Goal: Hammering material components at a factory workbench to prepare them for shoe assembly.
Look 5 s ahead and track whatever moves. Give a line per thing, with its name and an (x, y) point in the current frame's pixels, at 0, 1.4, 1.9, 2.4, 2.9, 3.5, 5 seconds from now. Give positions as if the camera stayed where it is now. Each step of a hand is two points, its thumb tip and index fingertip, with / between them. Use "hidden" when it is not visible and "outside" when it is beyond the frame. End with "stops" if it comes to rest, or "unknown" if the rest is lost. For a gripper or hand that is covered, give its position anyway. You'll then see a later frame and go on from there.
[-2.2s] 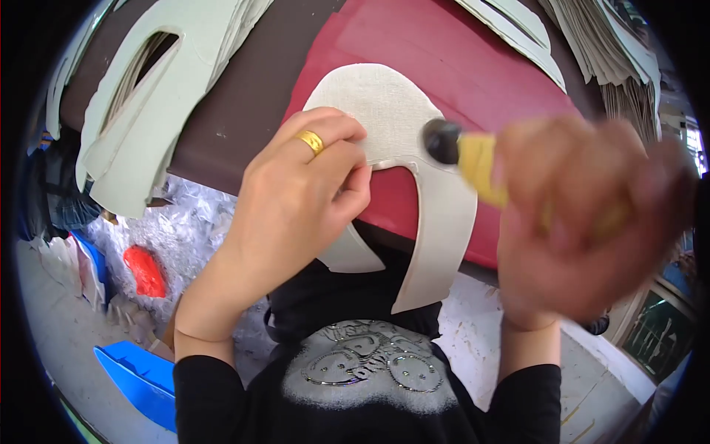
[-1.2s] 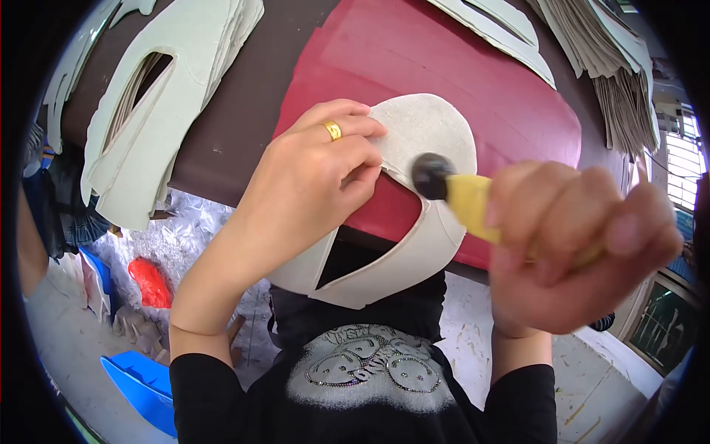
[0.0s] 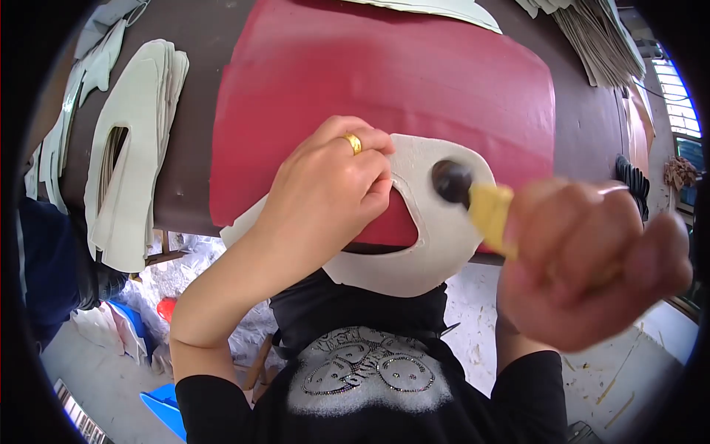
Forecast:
hammer with yellow-wrapped head and wooden handle: (493, 215) (301, 218) (448, 175) (458, 164) (389, 203) (292, 224) (543, 220)
white U-shaped shoe upper: (438, 205) (384, 152) (463, 242) (467, 231) (443, 151) (394, 147) (409, 177)
left hand: (374, 180)/(373, 181) (288, 225)/(289, 221) (352, 193)/(356, 190) (348, 194)/(351, 189) (332, 211)/(335, 204) (294, 226)/(295, 223) (335, 197)/(328, 166)
right hand: (547, 126)/(507, 140) (382, 75)/(330, 119) (564, 107)/(505, 110) (528, 83)/(482, 97) (524, 128)/(464, 161) (435, 123)/(398, 161) (645, 225)/(612, 224)

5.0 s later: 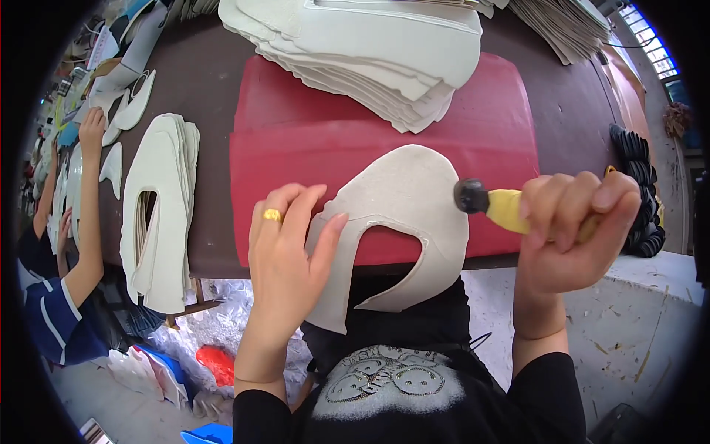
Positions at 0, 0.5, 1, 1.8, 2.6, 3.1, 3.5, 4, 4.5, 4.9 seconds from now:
hammer with yellow-wrapped head and wooden handle: (508, 209) (529, 202) (520, 199) (567, 175) (528, 35) (508, 21) (566, 121) (544, 165) (522, 168) (465, 210)
white U-shaped shoe upper: (402, 200) (302, 222) (153, 158) stops
white U-shaped shoe upper: (322, 24) (322, 24) (322, 24) outside outside outside outside outside (261, 189) (277, 210)
thick stack of white shoe uppers: (366, 53) (366, 53) (366, 53) (389, 44) (366, 11) outside outside stops
left hand: (340, 228)/(329, 203) (229, 266)/(212, 241) (165, 79)/(172, 85) outside/(286, 27) outside outside outside outside (359, 185)/(372, 144) (410, 219)/(419, 214)
right hand: (615, 182)/(576, 192) (610, 173)/(587, 177) (591, 164)/(569, 171) (554, 106)/(538, 94) (399, 56)/outside (388, 37)/outside (518, 85)/(498, 55) (588, 123)/(568, 92) (591, 118)/(551, 84) (546, 165)/(481, 163)

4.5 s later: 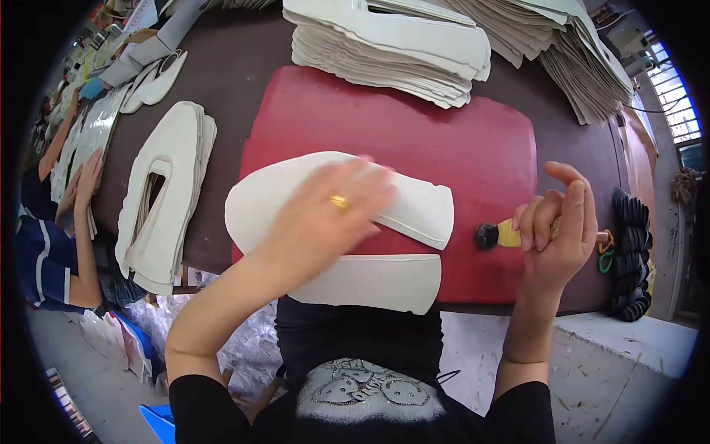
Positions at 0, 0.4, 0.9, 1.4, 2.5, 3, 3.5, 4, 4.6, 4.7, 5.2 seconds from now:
hammer with yellow-wrapped head and wooden handle: (510, 233) (442, 270) (446, 269) (423, 284) (361, 245) (338, 238) (292, 212) (337, 275) (347, 246) (351, 260) (330, 240)
white U-shaped shoe upper: (266, 205) (278, 226) (281, 219) (280, 233) (260, 220) (248, 222) (240, 227) (300, 190) (357, 215) (358, 216) (342, 218)
left hand: (357, 220)/(375, 186) (398, 260)/(407, 257) (400, 260)/(400, 259) (410, 258)/(408, 256) (350, 227)/(349, 225) (321, 217)/(320, 216) (296, 214)/(290, 216) (346, 243)/(347, 241) (329, 241)/(329, 242) (326, 242)/(326, 243) (314, 256)/(313, 256)
right hand: (589, 194)/(557, 156) (526, 244)/(467, 229) (536, 222)/(478, 216) (517, 201)/(466, 209) (464, 180)/(407, 195) (383, 133)/(330, 153) (320, 127)/(272, 146) (421, 272)/(380, 284) (434, 193)/(394, 218) (421, 206)/(380, 227) (382, 169)/(342, 173)

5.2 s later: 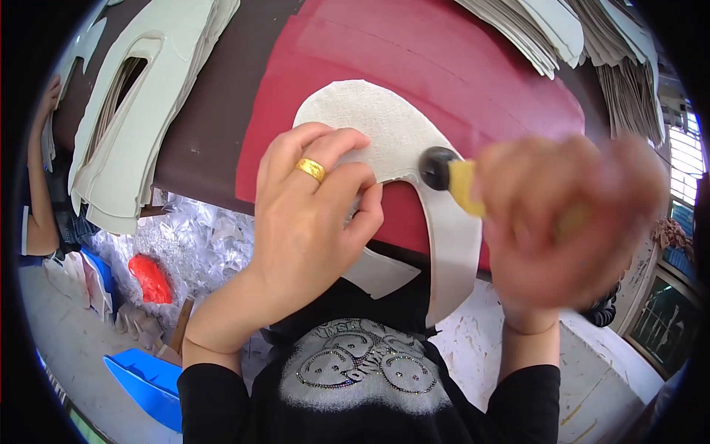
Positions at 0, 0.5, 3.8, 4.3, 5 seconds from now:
hammer with yellow-wrapped head and wooden handle: (466, 184) (442, 167) (458, 205) (390, 195) (530, 175)
white U-shaped shoe upper: (388, 142) (379, 130) (455, 160) (430, 152) (478, 226)
left hand: (352, 186)/(358, 187) (348, 179)/(350, 180) (354, 158)/(358, 152) (302, 188)/(304, 183) (390, 181)/(399, 177)
right hand: (587, 131)/(556, 108) (569, 136)/(555, 111) (580, 96)/(550, 70) (511, 54)/(477, 45) (671, 192)/(643, 151)

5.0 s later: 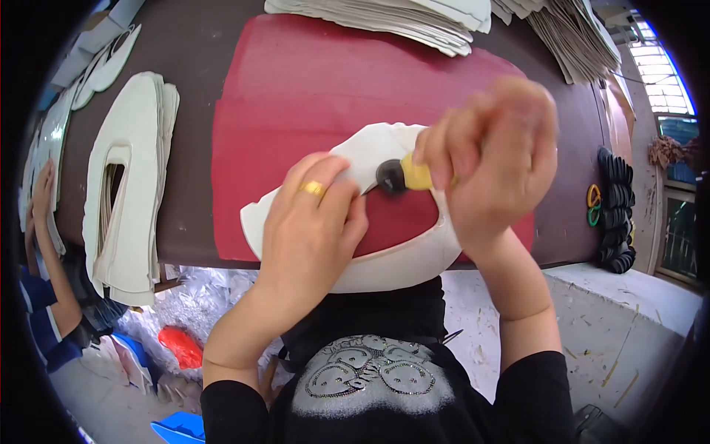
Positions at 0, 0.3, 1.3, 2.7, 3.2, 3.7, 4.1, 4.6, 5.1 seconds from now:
hammer with yellow-wrapped head and wooden handle: (417, 171) (397, 192) (314, 207) (542, 204) (537, 209) (529, 205) (537, 210) (538, 198) (536, 192)
white U-shaped shoe upper: (446, 222) (387, 138) (386, 152) (434, 188) (82, 134) (139, 114) (139, 114) (139, 114) (138, 120)
white U-shaped shoe upper: hidden hidden hidden outside outside outside outside outside (291, 163)
left hand: (345, 208)/(348, 203) (330, 212)/(334, 204) (276, 259)/(274, 252) (358, 159)/(349, 124) (63, 190)/(55, 162) outside outside outside (163, 190)/(139, 171)
right hand: (602, 114)/(531, 90) (526, 76)/(465, 80) (327, 116)/(303, 132) (635, 195)/(620, 190) (605, 183)/(591, 183) (600, 181)/(587, 171) (595, 182)/(585, 189) (594, 166)/(581, 177) (595, 165)/(577, 171)

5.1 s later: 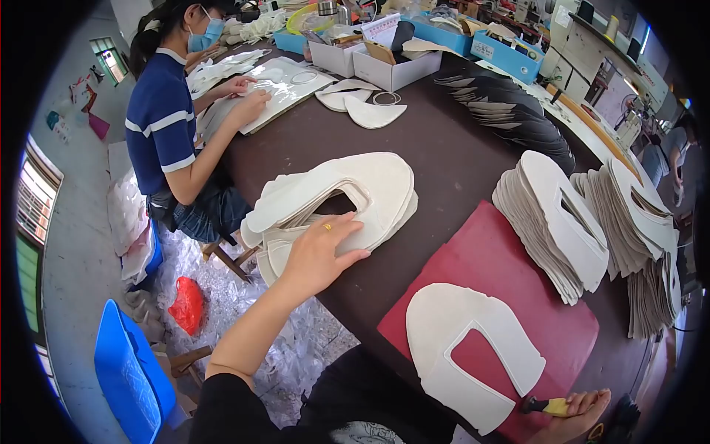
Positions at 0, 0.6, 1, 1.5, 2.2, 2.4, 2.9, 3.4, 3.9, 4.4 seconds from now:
hammer with yellow-wrapped head and wooden handle: (557, 407) (562, 403) (557, 404) (565, 407) (547, 348) (562, 386) (556, 422) (549, 401) (538, 387) (519, 373)
white U-shaped shoe upper: (375, 189) (410, 275) (414, 257) (373, 302) (103, 218) (308, 154) (363, 174) stops
white U-shaped shoe upper: (453, 314) (453, 314) (453, 314) (453, 314) (421, 313) (413, 321) (420, 316) (428, 325) (427, 330) (418, 317)
left hand: (360, 251)/(357, 224) (360, 313)/(374, 290) (324, 321)/(331, 299) (315, 348)/(319, 325) (130, 252)/(127, 215) (338, 212)/(326, 180) (480, 369)/(495, 356) (482, 381)/(486, 379) (491, 379)/(492, 379) (476, 363)/(479, 363)
right hand: (606, 398)/(592, 400) (613, 389)/(607, 383) (606, 393)/(601, 387) (615, 387)/(613, 375) (479, 337)/(478, 312) (507, 351)/(511, 323) (620, 423)/(629, 380) (582, 385)/(569, 353) (569, 357)/(556, 346) (582, 381)/(565, 368)

